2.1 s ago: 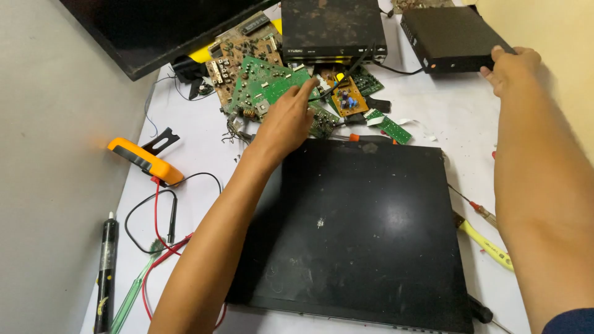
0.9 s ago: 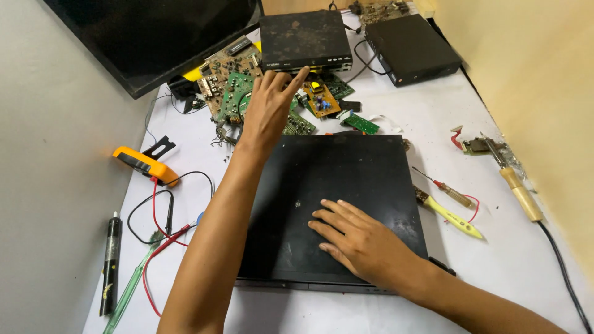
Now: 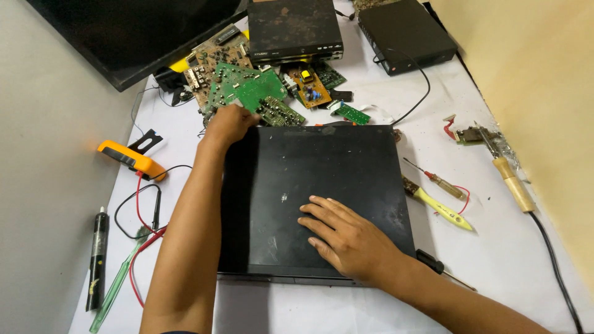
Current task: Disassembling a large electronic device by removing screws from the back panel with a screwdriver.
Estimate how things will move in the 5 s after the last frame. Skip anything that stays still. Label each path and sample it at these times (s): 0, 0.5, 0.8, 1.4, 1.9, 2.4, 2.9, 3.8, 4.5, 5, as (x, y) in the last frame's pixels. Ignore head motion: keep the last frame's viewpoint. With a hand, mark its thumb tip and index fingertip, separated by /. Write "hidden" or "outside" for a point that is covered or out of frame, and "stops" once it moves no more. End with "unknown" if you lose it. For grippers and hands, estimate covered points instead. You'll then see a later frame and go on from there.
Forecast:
black power cord with plug: (413, 109) (413, 108) (389, 120) (319, 116) (310, 121) (303, 124) (296, 123) (305, 44) (289, 76) (292, 65)
left hand: (259, 117)/(248, 127) (263, 120)/(255, 127) (261, 117)/(249, 124) (234, 107)/(235, 101) (229, 112)/(226, 97) (230, 116)/(237, 103) (259, 120)/(267, 107) (303, 8)/(300, 23) (294, 20)/(293, 48) (296, 2)/(298, 30)
right hand: (310, 241)/(299, 220) (310, 240)/(299, 220) (310, 241)/(299, 219) (308, 239)/(298, 219) (310, 239)/(299, 219) (311, 240)/(300, 219) (312, 241)/(301, 221) (313, 238)/(302, 219) (379, 66)/(398, 34) (420, 78)/(419, 56)

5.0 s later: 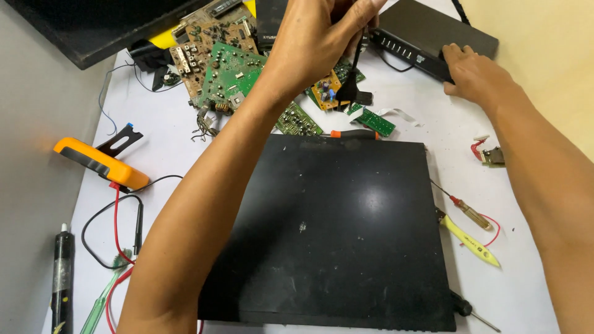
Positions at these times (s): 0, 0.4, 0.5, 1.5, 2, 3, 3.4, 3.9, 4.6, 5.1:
small black set-top box: (434, 37) (423, 46) (424, 46) (457, 73) stops
small dusty DVD player: (271, 22) (271, 22) (271, 22) (271, 22) (313, 19) (404, 11) (403, 18) (408, 35) stops
black power cord with plug: (351, 79) (360, 96) (369, 102) (324, 61) (271, 96) (315, 127) (326, 129) (317, 156) (369, 250) (369, 250)
left hand: outside/(364, 30) (398, 16)/(370, 51) (404, 18)/(376, 52) (269, 49)/(257, 54) (206, 66)/(215, 63) (223, 96)/(239, 89) (245, 98)/(243, 87) (229, 106)/(247, 96) (280, 208)/(280, 186) (272, 202)/(268, 186)
right hand: (449, 85)/(452, 60) (467, 70)/(439, 51) (478, 76)/(439, 50) outside (352, 35)/(375, 36) (456, 22)/(452, 32) (452, 27)/(465, 46) (448, 39)/(457, 42) (370, 250)/(371, 229) (374, 127)/(379, 118)

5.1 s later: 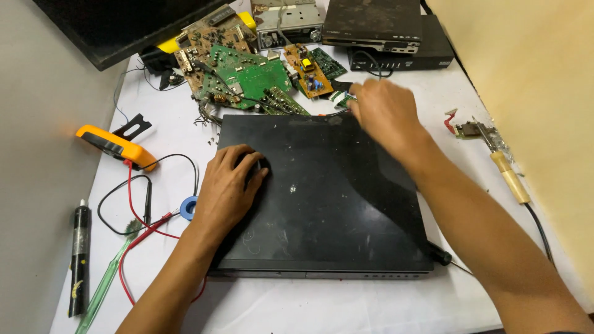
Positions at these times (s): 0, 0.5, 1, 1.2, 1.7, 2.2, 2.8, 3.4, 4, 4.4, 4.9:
large black DVD player: (316, 190) (316, 190) (316, 190) (316, 190) (316, 190) (321, 192) (323, 190) (322, 189) (322, 190) (318, 184) (312, 165)
black power cord with plug: (325, 115) (337, 113) (388, 75) (385, 65) (402, 104) stops
left hand: (265, 170)/(261, 157) (264, 169)/(262, 157) (262, 170)/(261, 158) (260, 169)/(259, 158) (223, 177)/(217, 164) (228, 238)/(209, 203) (222, 261)/(210, 227) (219, 264)/(207, 232) (238, 269)/(206, 232) (233, 257)/(205, 221) (235, 235)/(206, 205)
right hand: (353, 105)/(357, 97) (354, 81)/(350, 82) (363, 83)/(360, 77) (367, 83)/(361, 86) (365, 205)/(362, 171) (410, 285)/(425, 221) (411, 279)/(434, 231) (412, 281)/(434, 230) (407, 281)/(430, 224) (401, 272)/(425, 215) (394, 239)/(414, 187)

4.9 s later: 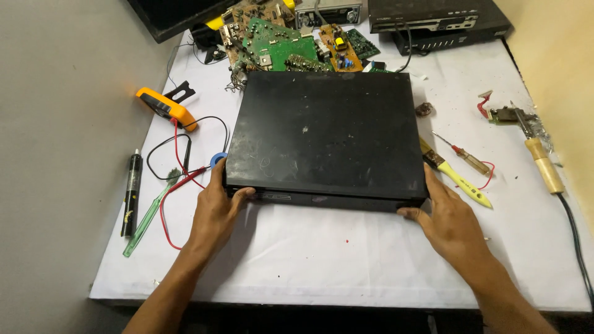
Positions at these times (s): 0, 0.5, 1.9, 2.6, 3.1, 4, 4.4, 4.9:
large black DVD player: (328, 134) (330, 124) stops
large green circuit board: (280, 45) (280, 45) (279, 12) (325, 5) (320, 8) stops
narrow olive-green circuit board: (308, 64) (308, 64) (308, 64) (308, 64) (308, 64) (328, 32) (343, 43) (352, 39)
orange circuit board: (341, 49) (341, 49) (341, 49) (341, 49) (341, 49) (341, 49) (353, 49) (368, 48)
left hand: (251, 187)/(230, 160) (255, 180)/(233, 157) (267, 130)/(249, 108) (265, 128)/(250, 108) stops
right hand: (401, 211)/(427, 163) (404, 195)/(422, 144) (297, 0)/outside outside (334, 37)/(357, 39) (334, 38)/outside (358, 28)/(352, 12) (360, 48)/(371, 34)

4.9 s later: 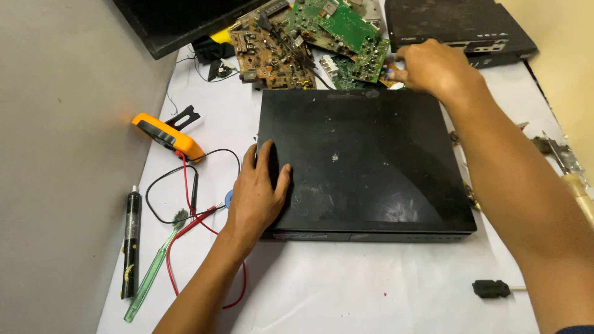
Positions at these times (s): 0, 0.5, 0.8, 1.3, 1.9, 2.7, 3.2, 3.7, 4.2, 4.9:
large black DVD player: (362, 161) (361, 167) (374, 173) (368, 170) (381, 179) (383, 180) (372, 178) (372, 178) (359, 174) (347, 173)
black-handled screwdriver: (497, 289) (497, 289) (497, 289) (558, 271) (483, 241) (462, 237) (461, 236) (446, 230) (441, 229) (453, 230)
left hand: (287, 166)/(269, 142) (369, 261)/(400, 227) (366, 237)/(395, 222) (464, 233)/(474, 234) (442, 271)/(450, 266) (437, 274)/(444, 256) (431, 270)/(442, 255) (438, 271)/(442, 256) (440, 267)/(447, 257) (432, 255)/(438, 259)
right hand: (390, 75)/(400, 60) (485, 235)/(477, 204) (500, 317)/(493, 276) (550, 281)/(571, 261) (490, 243)/(478, 233) (464, 235)/(452, 233) (464, 233)/(452, 230) (449, 231)/(437, 237) (449, 236)/(430, 229) (447, 234)/(429, 225)

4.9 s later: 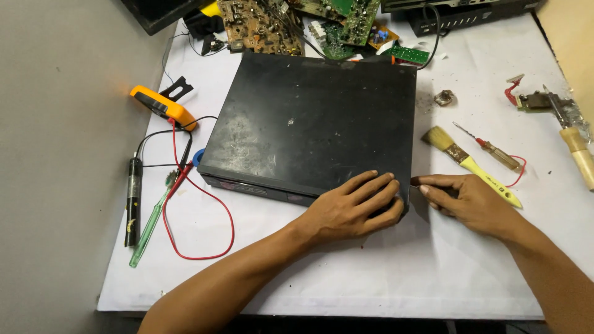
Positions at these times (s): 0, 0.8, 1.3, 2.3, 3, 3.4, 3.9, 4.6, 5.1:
black-handled screwdriver: (434, 188) (434, 190) (435, 189) (419, 191) (426, 185) (427, 184) (431, 186) (426, 195) (426, 195)
left hand: (394, 201)/(397, 204) (390, 203)/(394, 206) (364, 194)/(361, 180) (214, 152)/(207, 147) (211, 168)/(199, 169) (209, 173)/(193, 173) (209, 172)/(192, 174) (207, 173)/(188, 172) (208, 175)/(185, 174)
right hand: (423, 189)/(409, 184) (425, 191)/(414, 185) (425, 190)/(414, 185) (426, 191)/(420, 185) (421, 191)/(431, 200) (422, 191)/(426, 199) (423, 191)/(431, 196) (429, 199)/(435, 200) (427, 196)/(421, 189)

